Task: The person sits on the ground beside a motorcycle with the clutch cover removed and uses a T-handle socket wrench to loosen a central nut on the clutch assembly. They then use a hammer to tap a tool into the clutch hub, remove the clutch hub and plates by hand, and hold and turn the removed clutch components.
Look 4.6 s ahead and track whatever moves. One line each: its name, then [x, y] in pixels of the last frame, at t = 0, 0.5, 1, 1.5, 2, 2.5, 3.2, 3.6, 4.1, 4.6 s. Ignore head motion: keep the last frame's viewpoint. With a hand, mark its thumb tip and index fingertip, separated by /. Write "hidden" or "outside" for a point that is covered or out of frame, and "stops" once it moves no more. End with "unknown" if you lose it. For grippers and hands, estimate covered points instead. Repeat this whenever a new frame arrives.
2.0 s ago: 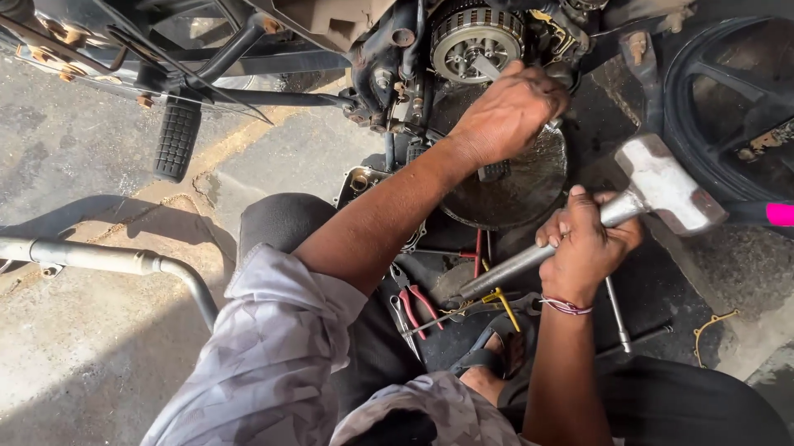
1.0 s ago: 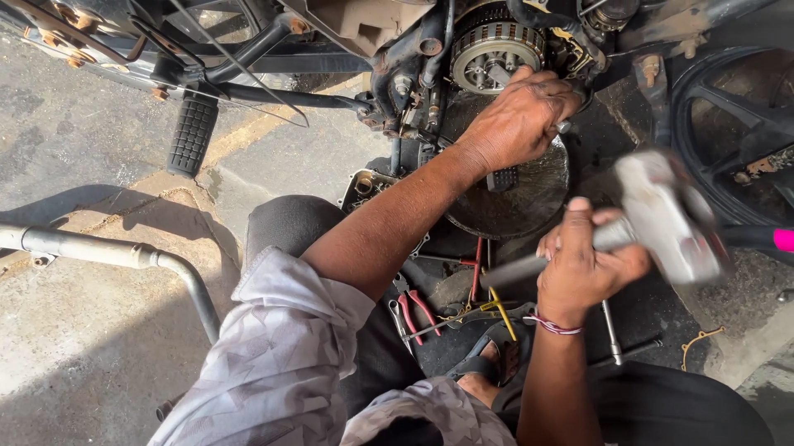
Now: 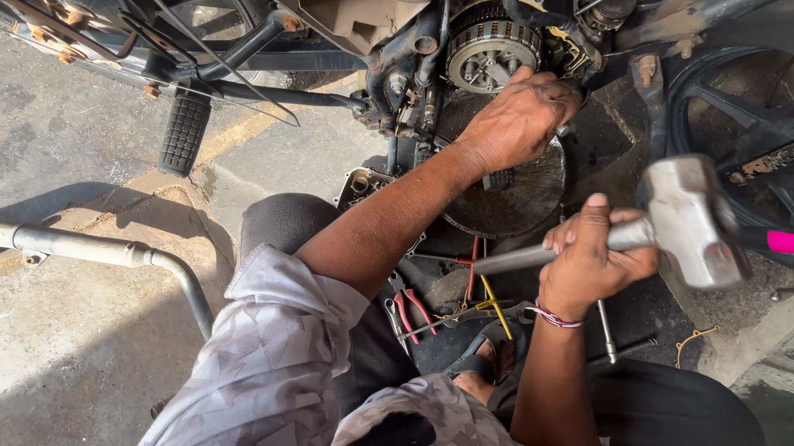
steel sledge hammer: [641, 234] [547, 209] [617, 213] [576, 212] [589, 244] [496, 278] [451, 286] [452, 285] [456, 281] [469, 268]
steel hand tool shaft: [522, 95] [499, 102] [516, 107] [513, 111] [498, 222] [491, 238] hidden hidden hidden hidden
clutch hub with friction plates: [493, 59] [493, 59] [493, 59] [493, 59] [493, 59] [493, 59] [493, 59] [493, 59] [493, 59] [479, 45]
left hand: [545, 123]/[565, 110] [522, 127]/[537, 107] [537, 144]/[561, 130] [526, 139]/[555, 125] [538, 188]/[535, 159] [529, 224]/[529, 195] [450, 73]/[453, 69] [439, 35]/[449, 63] [437, 47]/[465, 73] [424, 51]/[460, 80]
right hand: [595, 194]/[602, 220] [512, 203]/[530, 208] [562, 199]/[579, 212] [534, 204]/[550, 214] [539, 236]/[546, 226] [469, 253]/[467, 251] [435, 284]/[447, 275] [465, 154]/[466, 150] [445, 109]/[471, 82] [443, 92]/[477, 65]

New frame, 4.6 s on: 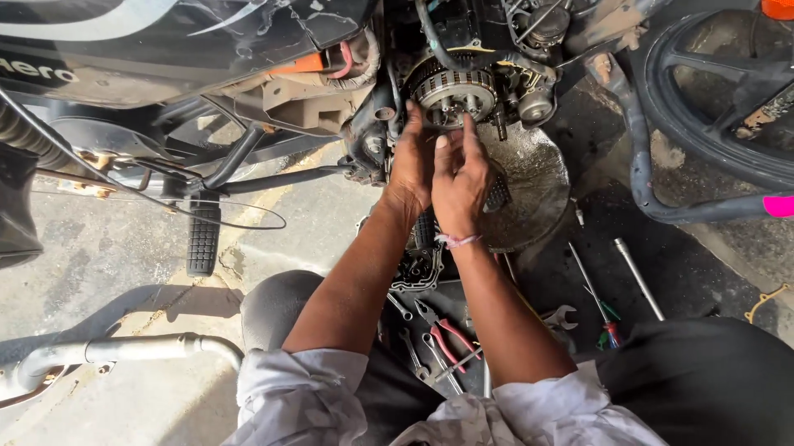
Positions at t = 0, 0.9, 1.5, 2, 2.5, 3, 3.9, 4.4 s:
left hand: [409, 105]/[450, 119] [409, 105]/[460, 117] [409, 108]/[460, 117] [402, 115]/[455, 123] [409, 111]/[456, 123] [416, 111]/[456, 124] [415, 115]/[455, 123] [415, 123]/[440, 118]
right hand: [435, 139]/[461, 106] [440, 139]/[461, 115] [450, 142]/[466, 121] [477, 110]/[469, 116] [474, 106]/[479, 119] [477, 105]/[484, 117] [475, 107]/[475, 121] [476, 109]/[477, 123]

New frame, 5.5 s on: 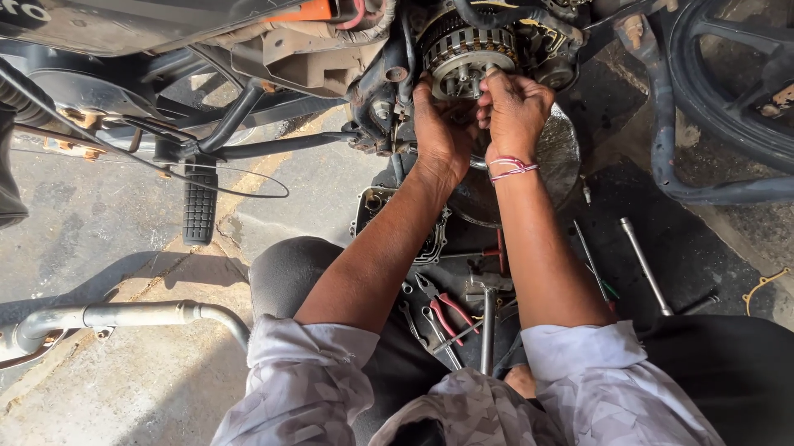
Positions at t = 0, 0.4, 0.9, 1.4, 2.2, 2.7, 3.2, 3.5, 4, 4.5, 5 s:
clutch hub with friction plates: [469, 68] [465, 81] [468, 129] [486, 192] [476, 232] [479, 239] [528, 219] [555, 228] [537, 236] [530, 234] [552, 235]
round silver clutch pressure plate: hidden hidden [471, 115] [488, 184] [484, 228] [493, 232] hidden hidden hidden hidden hidden
left hand: [419, 77]/[462, 84] [413, 86]/[464, 93] [413, 118]/[472, 111] [438, 147]/[521, 143] [436, 186]/[491, 195] [437, 181]/[499, 202] [464, 186]/[489, 228] [502, 225]/[491, 239] [524, 250]/[523, 227] [513, 252]/[510, 238] [526, 264]/[526, 254]
right hand: [491, 69]/[487, 87] [482, 82]/[478, 99] [477, 150]/[477, 154] [499, 240]/[493, 238] [475, 293]/[491, 237] [472, 298]/[506, 225] [547, 244]/[542, 231] [597, 241]/[571, 222] [568, 253]/[546, 238] [556, 258]/[539, 252] [587, 260]/[565, 243]

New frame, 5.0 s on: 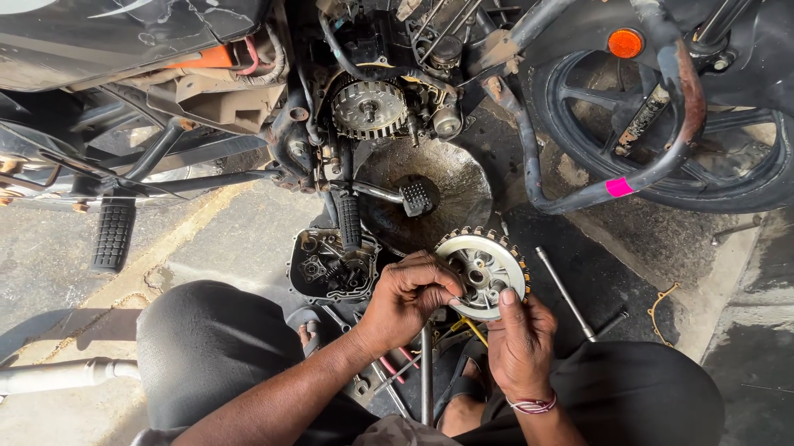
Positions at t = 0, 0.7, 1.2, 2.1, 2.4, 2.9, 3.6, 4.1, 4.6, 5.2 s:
clutch hub with friction plates: [479, 274] [488, 268] [438, 275] [451, 290] [449, 288] [444, 285] [448, 278] [461, 288] [450, 285] [434, 281]
round silver clutch pressure plate: hidden hidden [447, 270] [468, 286] [466, 284] [462, 284] [465, 276] [575, 266] [582, 262] [551, 260]
left hand: [460, 300]/[459, 291] [416, 259]/[430, 254] [394, 240]/[460, 259] [418, 247]/[478, 271] [420, 248]/[476, 266] [417, 247]/[477, 267] [419, 240]/[478, 262] [412, 239]/[482, 261] [403, 239]/[476, 257] [385, 242]/[453, 260]
right hand: [509, 293]/[492, 281] [509, 292]/[495, 286] [437, 323]/[455, 278] [553, 272]/[542, 268] [453, 320]/[487, 240] [441, 328]/[480, 247] [447, 319]/[486, 233] [621, 293]/[560, 218] [657, 278]/[578, 224] [634, 270]/[536, 218]

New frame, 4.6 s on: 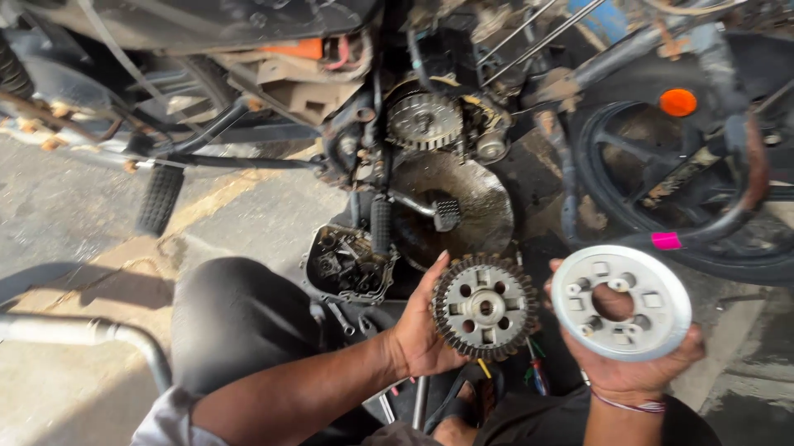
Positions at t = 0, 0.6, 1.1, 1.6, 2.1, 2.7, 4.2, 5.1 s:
clutch hub with friction plates: [484, 305] [467, 298] [467, 298] [474, 296] [474, 296] [472, 299] [448, 264] [409, 278]
round silver clutch pressure plate: [620, 302] [595, 296] [597, 302] [551, 306] [510, 301] [510, 299] [466, 257] [414, 272]
left hand: [443, 251]/[512, 281] [422, 251]/[485, 280] [422, 248]/[480, 276] [432, 249]/[499, 271] [445, 254]/[503, 278] [449, 256]/[504, 279] [416, 225]/[480, 242] [400, 261]/[402, 268]
right hand: [699, 331]/[619, 265] [682, 320]/[582, 253] [683, 330]/[584, 252] [581, 351]/[546, 269] [483, 342]/[534, 262] [485, 334]/[533, 260] [462, 310]/[481, 280] [411, 308]/[418, 283]

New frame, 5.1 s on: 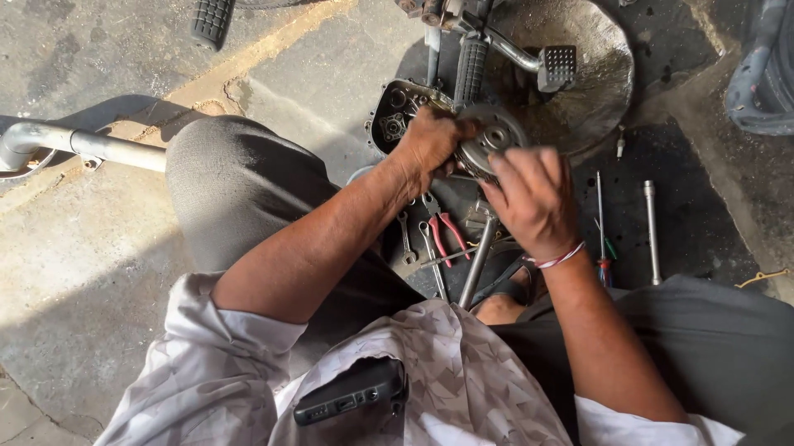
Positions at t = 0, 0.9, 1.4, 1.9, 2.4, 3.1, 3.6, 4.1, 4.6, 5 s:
clutch hub with friction plates: [489, 144] [451, 105] [428, 85] [413, 86] [409, 84] [394, 139] [394, 139] [394, 139] [394, 139] hidden
slotted clutch basket with gear: outside outside outside outside outside outside outside outside [506, 34] [385, 61]
left hand: [478, 124]/[478, 134] [427, 57]/[429, 62] [412, 81]/[401, 78] [412, 95]/[415, 93] [439, 104]/[435, 94] [449, 142]/[448, 134] [532, 23]/[497, 15] outside [465, 42]/[475, 53] [339, 45]/[421, 43]
right hand: [483, 182]/[498, 152] [456, 98]/[463, 93] [436, 81]/[446, 87] [441, 87]/[458, 73] [456, 107]/[444, 96] [475, 147]/[470, 141] outside outside [564, 49]/[577, 29] [459, 90]/[480, 75]

